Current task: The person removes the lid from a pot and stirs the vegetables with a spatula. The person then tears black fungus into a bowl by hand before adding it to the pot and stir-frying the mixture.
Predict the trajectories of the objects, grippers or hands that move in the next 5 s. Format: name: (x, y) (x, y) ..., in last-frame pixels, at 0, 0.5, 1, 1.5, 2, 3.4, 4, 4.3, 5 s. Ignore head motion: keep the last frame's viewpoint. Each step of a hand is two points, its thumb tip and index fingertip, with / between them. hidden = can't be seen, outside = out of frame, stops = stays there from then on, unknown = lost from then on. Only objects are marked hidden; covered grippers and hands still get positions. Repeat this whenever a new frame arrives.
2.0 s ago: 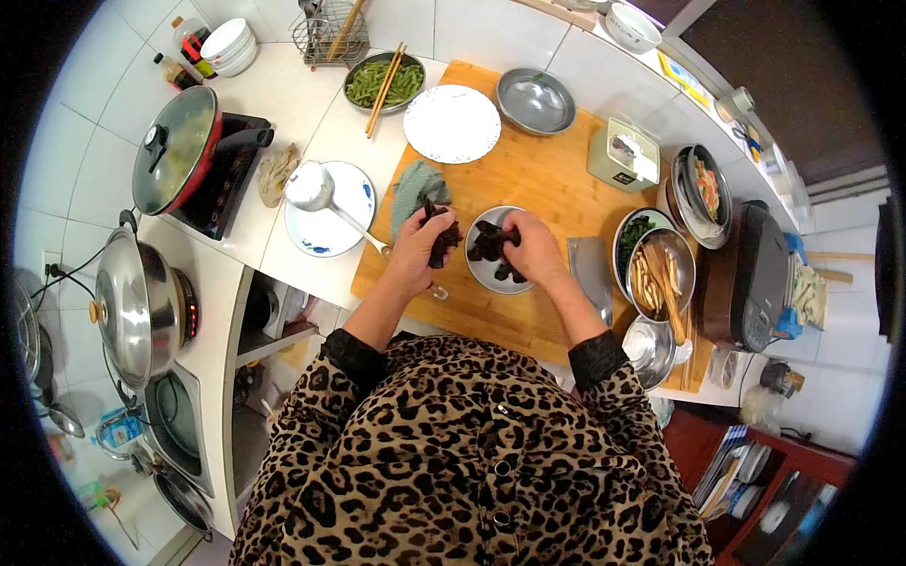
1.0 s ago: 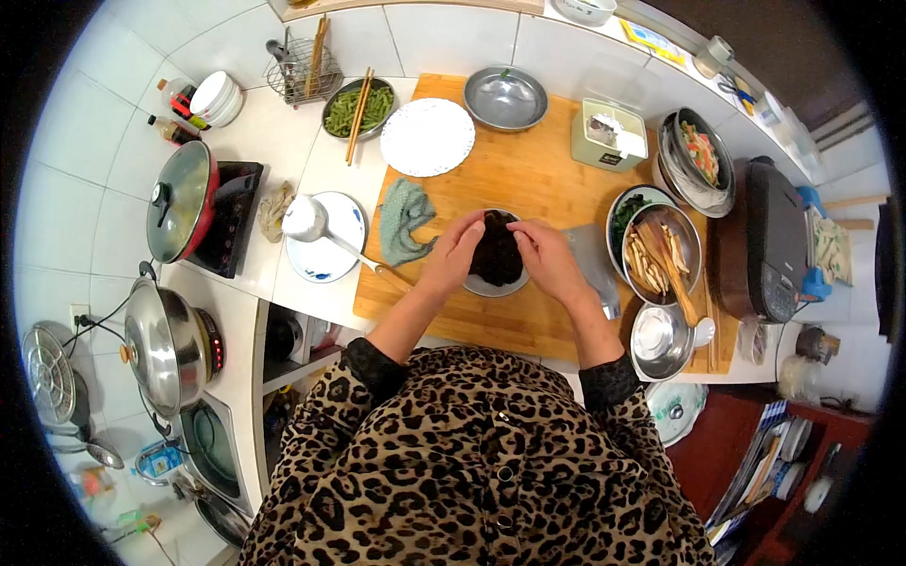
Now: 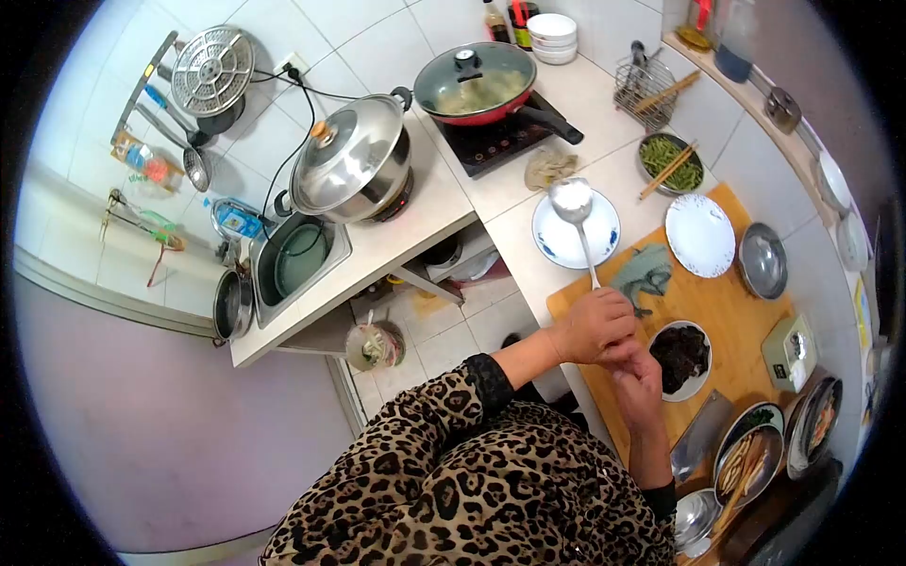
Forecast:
steel pot lid with wooden knob: (344, 153) (344, 153) (345, 154) (349, 154) (344, 151) (343, 149) (239, 183) (234, 201) (236, 193)
metal spatula with wooden handle: (587, 255) (587, 255) (587, 255) (592, 256) (595, 264) (535, 83) (383, 101) (376, 132) (354, 164)
left hand: (632, 346)/(626, 331) (448, 247)/(445, 227) (316, 134)/(314, 124) (319, 125)/(320, 122) (316, 125)/(314, 123) (313, 118)/(305, 123) (199, 156)/(197, 164) (196, 177)/(193, 183) (198, 173)/(198, 177)
right hand: (615, 375)/(607, 358) (482, 299)/(476, 278) (470, 259)/(463, 256) (591, 300)/(606, 289) (601, 314)/(608, 312) (537, 109)/(536, 104) (352, 79)/(355, 78) (332, 112)/(340, 108) (327, 134)/(340, 132)

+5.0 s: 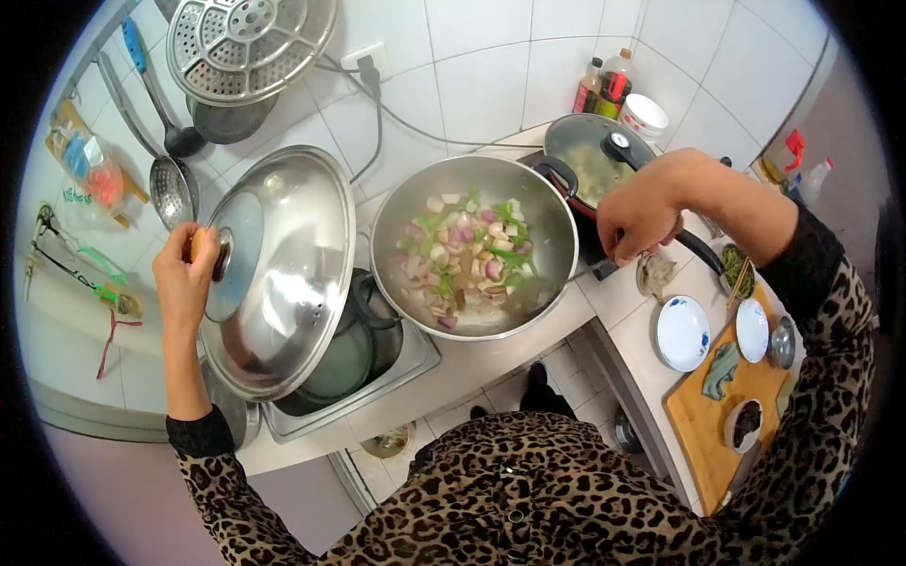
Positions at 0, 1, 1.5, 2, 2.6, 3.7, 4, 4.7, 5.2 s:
steel pot lid with wooden knob: (275, 273) (274, 292) (284, 293) (284, 292) (284, 293) (298, 285) (340, 275) (455, 249) (456, 262)
metal spatula with wooden handle: (545, 276) (510, 260) (524, 260) (548, 268) (548, 243) (494, 241) (520, 239) (534, 263) (534, 263)
chopped onions and green peppers: (464, 258) (462, 253) (471, 256) (471, 264) (470, 266) (468, 271) (502, 255) stops
left hand: (210, 232)/(203, 237) (208, 256)/(205, 260) (216, 256)/(211, 261) (215, 257)/(208, 266) (214, 259)/(207, 265) (230, 250)/(217, 247) (278, 230)/(263, 226) (439, 204)/(427, 194) (435, 217)/(422, 209)
right hand: (621, 264)/(628, 261) (544, 266)/(539, 274) (579, 267)/(573, 267) (611, 275)/(602, 273) (579, 264)/(570, 260) (550, 259)/(540, 249) (556, 266)/(558, 254) (695, 378)/(704, 363) (728, 459)/(729, 456)

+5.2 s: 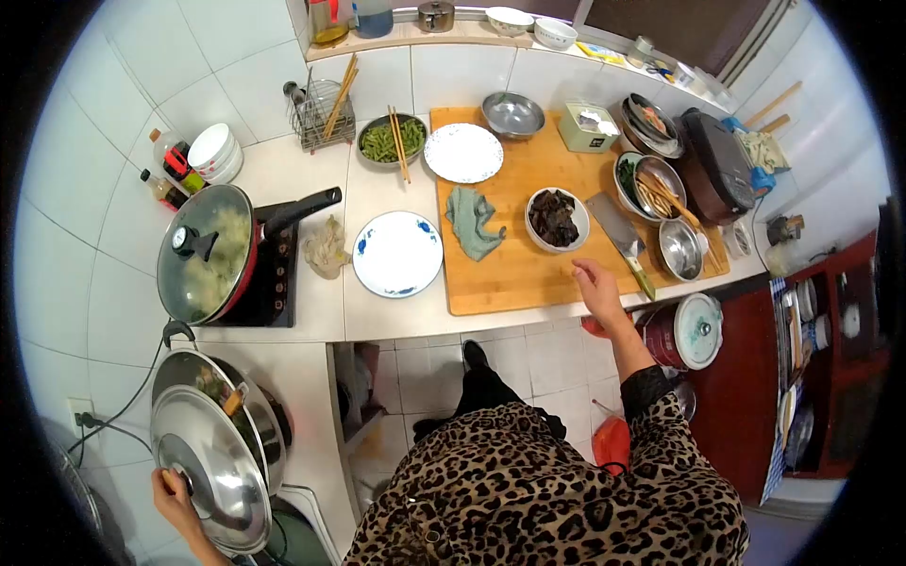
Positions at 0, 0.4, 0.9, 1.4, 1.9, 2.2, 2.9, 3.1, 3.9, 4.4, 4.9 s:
steel pot lid with wooden knob: (210, 470) (205, 463) (197, 444) (197, 435) stops
shallow steel bowl: (512, 115) (512, 115) (512, 115) (512, 115) (516, 114) (510, 95) (484, 200) (476, 217) (372, 275) (375, 267) (339, 299)
bowl of green beans: (392, 140) (392, 140) (392, 140) (392, 140) (392, 140) (392, 140) (392, 140) (392, 140) (388, 141) (391, 153) (363, 163)
pair of wooden chopsticks: (399, 144) (399, 144) (399, 144) (399, 144) (399, 144) (399, 144) (399, 144) (399, 144) (397, 142) (397, 158) (358, 166)
left hand: (171, 472)/(166, 473) (168, 470)/(163, 467) (160, 447)/(152, 452) (154, 435)/(149, 438) (164, 353)/(146, 370) (409, 196)/(371, 165) (429, 212)/(427, 213) (426, 229)/(424, 225) (328, 329)/(343, 318) (335, 318)/(351, 312) (310, 352)/(328, 341)
right hand: (577, 270)/(575, 263) (596, 204)/(592, 197) (589, 164)/(584, 162) (567, 144)/(562, 146) (533, 129)/(526, 138) (542, 114)/(532, 122) (484, 165)/(472, 137) (463, 172)/(455, 162) (407, 122)/(401, 119) (417, 129)/(422, 130) (386, 163)/(384, 166)

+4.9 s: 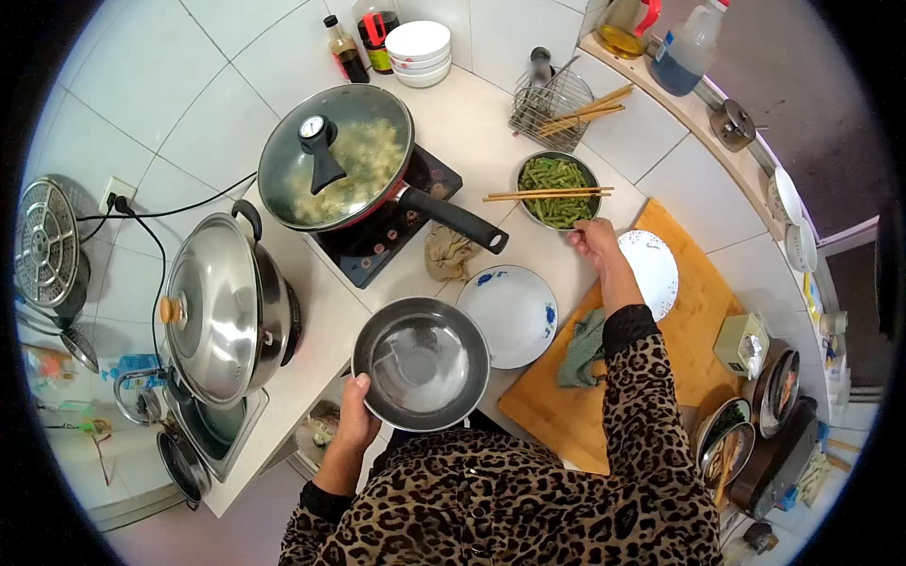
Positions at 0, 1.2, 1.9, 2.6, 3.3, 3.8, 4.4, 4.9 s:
shallow steel bowl: (420, 364) (377, 352) (477, 353) (557, 208) (565, 199) (577, 209) stops
bowl of green beans: (556, 191) (454, 122) (444, 113) stops
pair of wooden chopsticks: (549, 194) (456, 119) (447, 113) stops
white plate with fine floral rim: (647, 276) (647, 276) (647, 276) (658, 305) (650, 310) stops
white bowl of black fungus: (643, 414) (643, 414) (643, 414) (643, 414) (643, 414) (643, 414) (647, 413) (661, 403)
handful of black fungus: (643, 405) (643, 405) (643, 405) (643, 405) (643, 405) (643, 405) (648, 404) (661, 395)
left hand: (360, 375)/(385, 361) (324, 362)/(350, 351) (422, 345)/(445, 336) (529, 229)/(531, 222) (540, 206)/(541, 211) (519, 310)/(521, 312) (528, 352)/(534, 354) (506, 342)/(510, 340)
right hand: (576, 223)/(572, 224) (463, 146)/(457, 155) (686, 309)/(682, 317) (685, 324)/(683, 326) (680, 332)/(676, 336) (691, 417)/(677, 414) (637, 429)/(629, 425) (651, 422)/(642, 416)

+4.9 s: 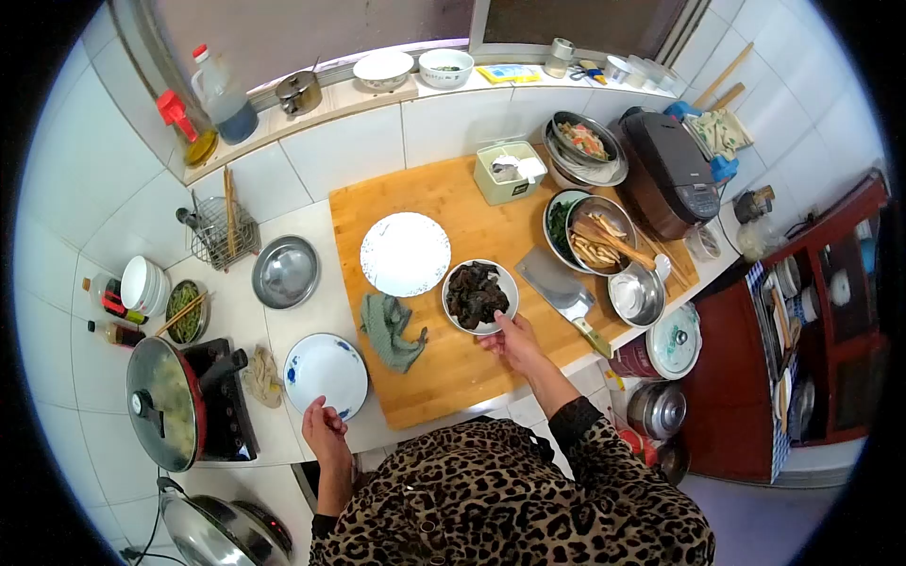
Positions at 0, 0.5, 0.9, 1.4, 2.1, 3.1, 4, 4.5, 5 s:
steel pot lid with wooden knob: (205, 535) (205, 535) (205, 535) (205, 535) (205, 535) (205, 535) (205, 535) (205, 535) (221, 551)
white bowl of black fungus: (480, 296) (498, 250) (494, 261) (453, 315) (466, 348) (477, 346) (476, 344) stops
handful of black fungus: (474, 291) (493, 244) (487, 256) (441, 319) (457, 347) (474, 332) (443, 321) (296, 502) outside
left hand: (316, 403)/(323, 399) (335, 375)/(341, 370) (317, 393)/(322, 389) (307, 444)/(310, 436) (390, 423)/(371, 398) (471, 336)/(471, 319) (449, 317)/(446, 316) (293, 512)/(293, 504) outside
right hand: (497, 313)/(490, 317) (516, 262)/(508, 270) (511, 272)/(506, 279) (480, 324)/(473, 318) (496, 352)/(490, 351) (507, 342)/(497, 342) (501, 336)/(498, 338) (387, 301)/(380, 301) outside

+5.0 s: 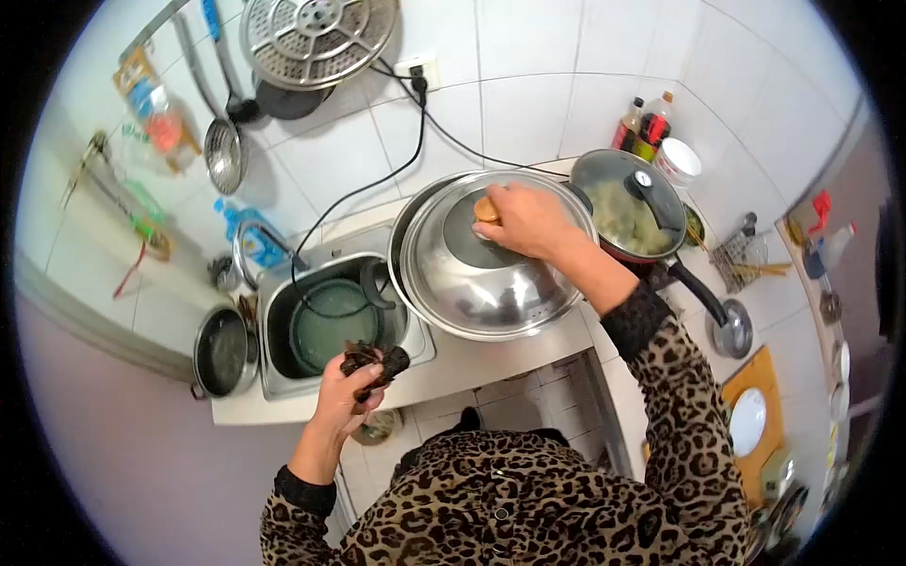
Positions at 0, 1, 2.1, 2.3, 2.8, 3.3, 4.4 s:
steel pot lid with wooden knob: (495, 255) (805, 300) (790, 437) (796, 468) (790, 460) (755, 417) (750, 414)
handful of black fungus: (372, 365) (468, 237) (480, 272) stops
small piece of black fungus: hidden hidden hidden hidden (728, 474) (689, 277) hidden
left hand: (377, 365)/(376, 360) (478, 249)/(477, 233) (708, 475)/(717, 469) (702, 480)/(706, 478) (728, 476)/(727, 474) (692, 265)/(687, 261) (373, 240)/(357, 236)
right hand: (481, 217)/(497, 193) (845, 286)/(845, 298) (820, 434)/(824, 442) (824, 472)/(825, 479) (814, 460)/(816, 468) (776, 407)/(781, 412) (613, 306)/(612, 263)

